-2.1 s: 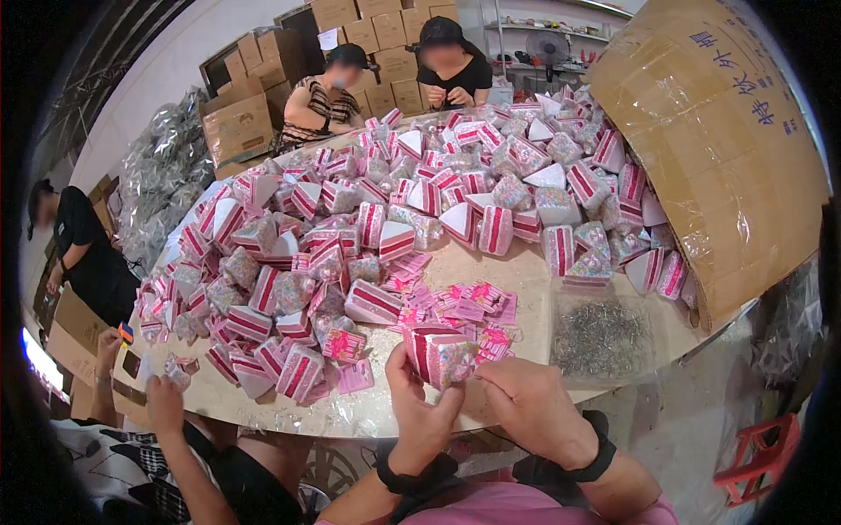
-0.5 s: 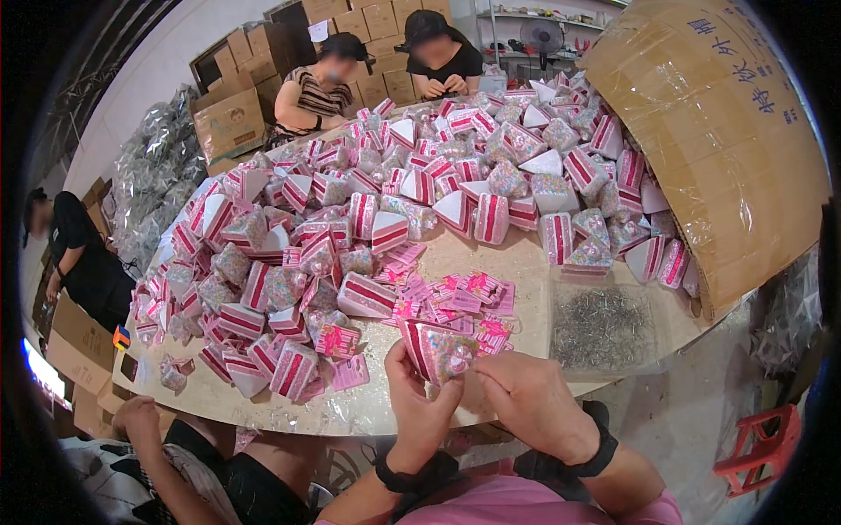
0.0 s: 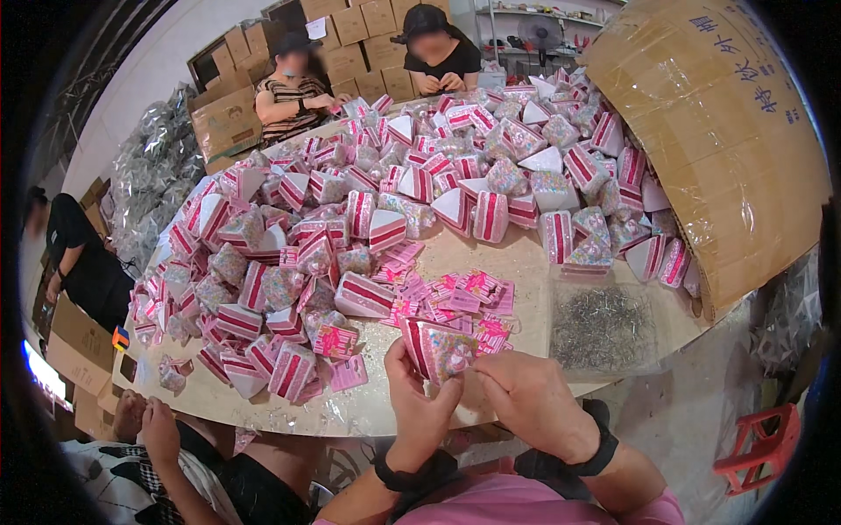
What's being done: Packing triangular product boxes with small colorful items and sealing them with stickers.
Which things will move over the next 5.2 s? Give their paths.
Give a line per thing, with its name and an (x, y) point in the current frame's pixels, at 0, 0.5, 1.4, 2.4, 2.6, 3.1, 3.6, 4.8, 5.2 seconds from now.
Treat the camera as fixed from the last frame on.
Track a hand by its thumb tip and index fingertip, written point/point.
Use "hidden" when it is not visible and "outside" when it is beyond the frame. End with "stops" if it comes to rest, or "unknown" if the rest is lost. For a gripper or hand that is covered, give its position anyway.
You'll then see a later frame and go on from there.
pink and white cake-slice toy: (438, 350) (438, 354) (444, 361) (432, 359) (433, 361) (431, 363) (441, 362) (443, 361) (447, 365)
left hand: (457, 378)/(412, 332) (457, 380)/(411, 336) (454, 385)/(432, 350) (465, 387)/(412, 348) (465, 387)/(412, 349) (466, 388)/(408, 352) (466, 385)/(424, 354) (466, 385)/(429, 353) (469, 387)/(435, 355)

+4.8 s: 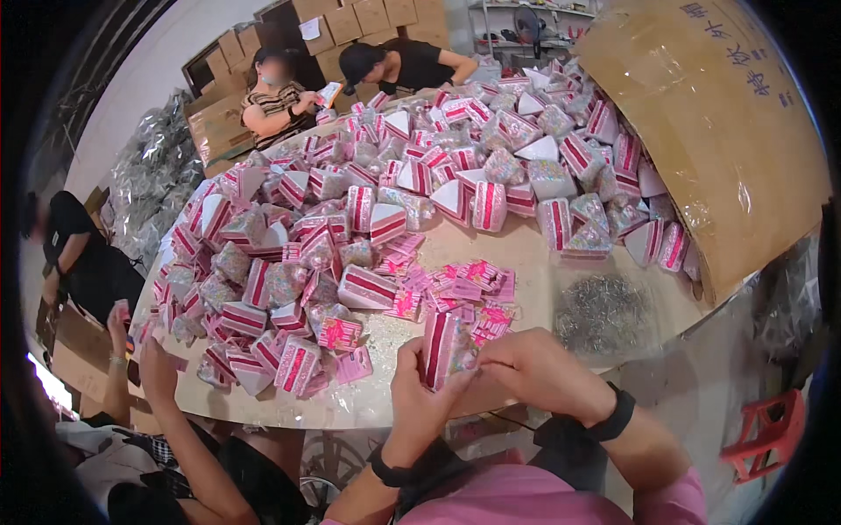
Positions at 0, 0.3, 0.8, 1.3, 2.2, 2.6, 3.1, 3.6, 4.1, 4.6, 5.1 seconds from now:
pink and white cake-slice toy: (447, 349) (451, 352) (455, 352) (451, 347) (448, 354) (278, 192) hidden hidden hidden hidden hidden
pink paper hang tag: hidden hidden hidden hidden (521, 403) (305, 208) hidden hidden hidden hidden hidden
left hand: (470, 372)/(433, 342) (473, 374)/(439, 344) (476, 373)/(439, 343) (474, 375)/(431, 337) (468, 379)/(432, 344) (263, 205)/(284, 195) (401, 329)/(402, 309) (473, 372)/(473, 350) (473, 373)/(473, 351) (472, 374)/(474, 352) (458, 317)/(459, 300)
right hand: (491, 367)/(484, 363) (492, 368)/(492, 370) (495, 369)/(492, 369) (494, 367)/(490, 359) (484, 369)/(488, 375) (513, 385)/(509, 387) (616, 332)/(612, 320) (619, 321)/(621, 315) (617, 310)/(623, 305) (625, 290)/(624, 291) (623, 296)/(620, 290)

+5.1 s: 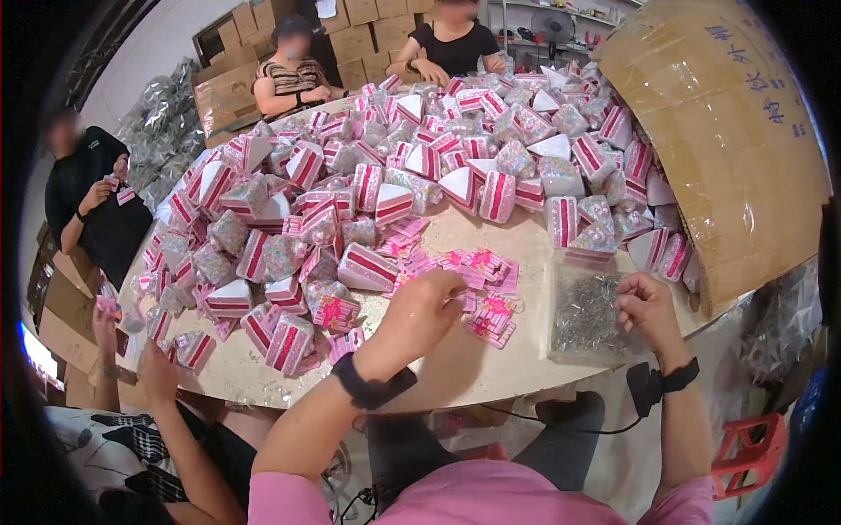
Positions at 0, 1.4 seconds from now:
small metal fastener: (618, 294) (543, 311)
left hand: (459, 305)/(461, 287) (426, 261)/(471, 245)
right hand: (622, 298)/(619, 292) (551, 310)/(554, 306)

